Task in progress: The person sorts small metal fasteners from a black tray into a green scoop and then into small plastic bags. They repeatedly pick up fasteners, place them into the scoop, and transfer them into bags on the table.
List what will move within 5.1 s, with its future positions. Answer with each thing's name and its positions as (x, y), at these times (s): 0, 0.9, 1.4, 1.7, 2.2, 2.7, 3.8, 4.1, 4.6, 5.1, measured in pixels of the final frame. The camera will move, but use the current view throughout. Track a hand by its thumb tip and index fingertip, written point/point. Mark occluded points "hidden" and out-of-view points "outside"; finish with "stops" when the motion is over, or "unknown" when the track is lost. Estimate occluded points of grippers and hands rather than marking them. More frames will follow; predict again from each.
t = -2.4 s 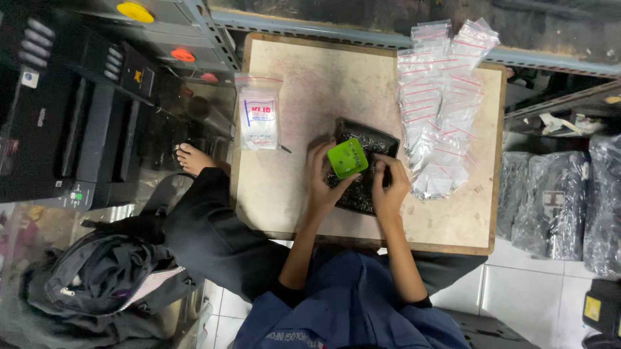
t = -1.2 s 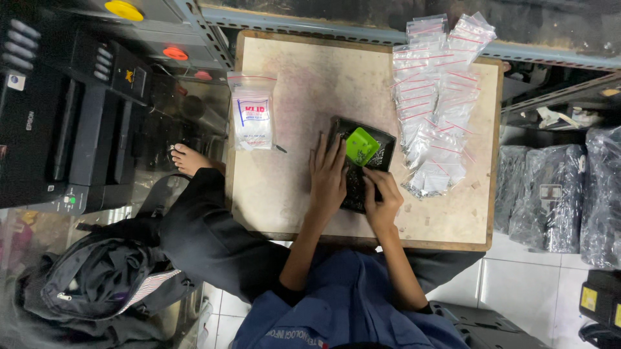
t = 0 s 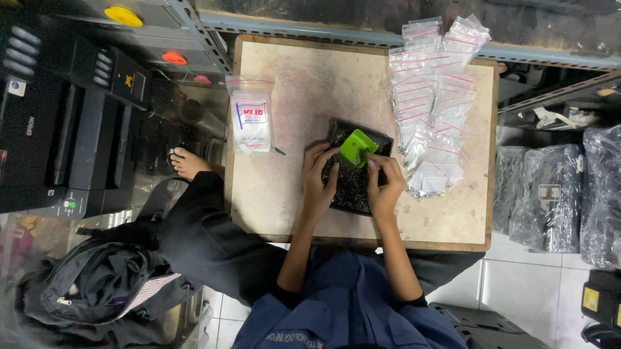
left hand: (335, 161)/(339, 146) (332, 159)/(337, 147) (338, 200)/(332, 182) (336, 192)/(333, 189) (345, 170)/(342, 170) (352, 157)/(358, 151) (351, 155)/(355, 147) (352, 155)/(351, 149) (338, 201)/(331, 182) (337, 200)/(331, 188)
right hand: (369, 158)/(367, 155) (348, 194)/(343, 182) (349, 202)/(345, 181) (349, 202)/(348, 183) (351, 199)/(351, 189) (352, 196)/(351, 186) (369, 163)/(367, 162) (370, 161)/(374, 156) (349, 198)/(347, 185) (345, 200)/(343, 181)

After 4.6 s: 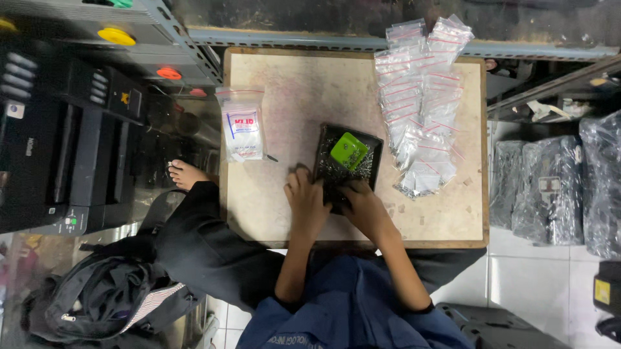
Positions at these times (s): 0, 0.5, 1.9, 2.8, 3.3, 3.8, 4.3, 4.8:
left hand: (330, 205)/(322, 187) (329, 204)/(323, 192) (346, 155)/(346, 146) (360, 177)/(362, 172) (356, 174)/(359, 174) (351, 159)/(354, 152) (347, 159)/(344, 159) (343, 159)/(339, 159)
right hand: (341, 201)/(338, 189) (338, 204)/(335, 185) (363, 162)/(368, 155) (357, 173)/(362, 170) (360, 174)/(358, 169) (354, 175)/(351, 175) (357, 167)/(356, 163) (357, 157)/(357, 155)

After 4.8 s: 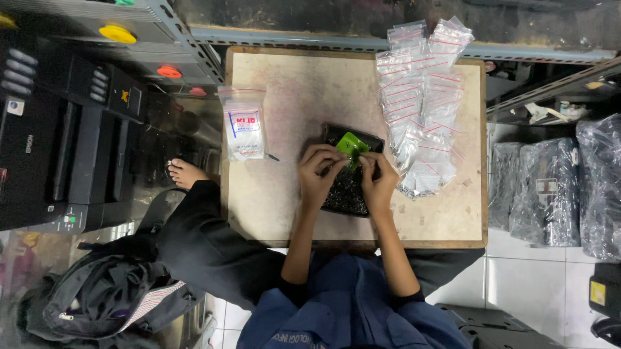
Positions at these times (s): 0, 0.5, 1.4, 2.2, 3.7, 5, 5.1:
green plastic scoop: (352, 148) (352, 148) (352, 148) (350, 167) (352, 152) stops
left hand: (347, 158)/(343, 158) (354, 162)/(353, 150) (339, 193)/(342, 186) (346, 179)/(348, 181) (342, 152)/(345, 146) (272, 129)/(211, 123) (274, 129)/(215, 116)
right hand: (360, 156)/(360, 154) (357, 157)/(359, 157) (357, 159)/(362, 154) (354, 199)/(355, 189) (350, 195)/(345, 191) (340, 194)/(340, 192) (340, 193)/(340, 191)

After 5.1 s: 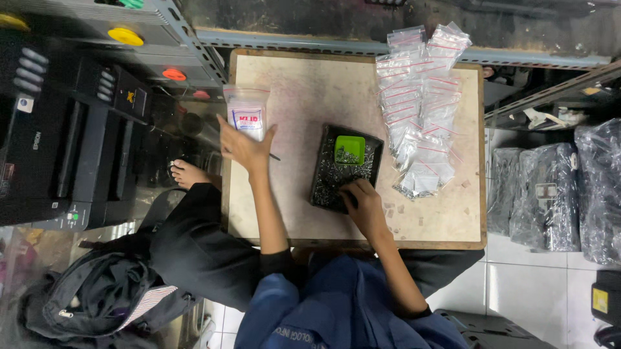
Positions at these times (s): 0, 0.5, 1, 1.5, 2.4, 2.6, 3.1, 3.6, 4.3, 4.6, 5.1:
labelled pack of zip bags: (247, 118) (315, 139) (328, 160) (334, 166) (344, 180) (343, 183) (346, 187) (341, 183) (344, 183) (343, 179) (348, 167)
left hand: (276, 130)/(220, 116) (328, 155)/(293, 123) (346, 162)/(317, 138) (348, 166)/(323, 143) (355, 179)/(342, 151) (341, 182)/(340, 162) (337, 185)/(344, 169) (334, 202)/(324, 159) (329, 189)/(327, 160) (335, 185)/(324, 156) (364, 177)/(328, 136)
right hand: (341, 193)/(341, 190) (361, 174)/(356, 165) (358, 178)/(351, 175) (361, 176)/(351, 184) (379, 182)/(360, 180) (376, 187)/(366, 187) (377, 189)/(373, 193) (370, 194)/(366, 198) (363, 189)/(369, 199) (365, 183)/(366, 190) (368, 167)/(365, 162)

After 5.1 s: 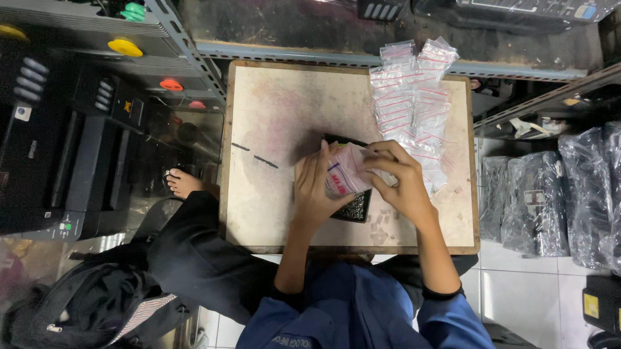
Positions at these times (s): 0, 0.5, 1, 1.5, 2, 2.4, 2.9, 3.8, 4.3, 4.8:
labelled pack of zip bags: (344, 173) (350, 176) (350, 174) (347, 166) (331, 178) (329, 198) (310, 198) (278, 156) stops
small clear zip bag: hidden hidden hidden hidden hidden hidden (380, 157) (364, 203) (361, 204) (355, 215)
left hand: (359, 183)/(324, 143) (356, 188)/(350, 152) (356, 184)/(345, 147) (351, 180)/(343, 143) (345, 189)/(338, 163) (338, 217)/(347, 177) (323, 212)/(336, 182) (377, 171)/(388, 179) (364, 168)/(380, 171) (366, 187)/(362, 206)
right hand: (363, 173)/(360, 168) (356, 186)/(356, 176) (357, 188)/(363, 166) (365, 167)/(371, 153) (353, 176)/(350, 178) (344, 183)/(348, 193) (407, 157)/(413, 162) (380, 182)/(375, 175) (371, 183)/(377, 179) (361, 202)/(363, 198)

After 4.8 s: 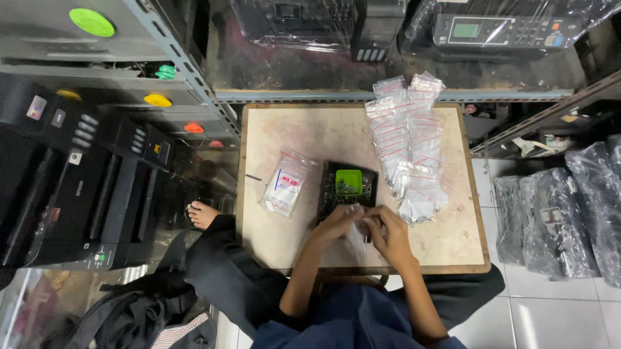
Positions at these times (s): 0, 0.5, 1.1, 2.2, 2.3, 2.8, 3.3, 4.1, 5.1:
green plastic scoop: (348, 182) (348, 182) (348, 182) (348, 182) (348, 182) (348, 182) (348, 182) (342, 182) (362, 184)
small clear zip bag: (357, 231) (352, 260) (356, 241) (322, 222) (319, 220) (327, 197) (334, 195) (327, 194) (328, 196)
left hand: (366, 204)/(364, 223) (364, 239)/(374, 225) (372, 262)/(381, 235) (363, 241)/(367, 222) (358, 237)/(364, 217) (346, 188)/(329, 179) (344, 187)/(337, 177) (338, 185)/(330, 177) (345, 190)/(327, 176)
right hand: (362, 218)/(363, 215) (354, 255)/(349, 246) (367, 250)/(359, 249) (365, 240)/(348, 241) (366, 245)/(346, 243) (372, 196)/(370, 181) (351, 199)/(363, 181) (344, 207)/(354, 176) (351, 199)/(384, 186)

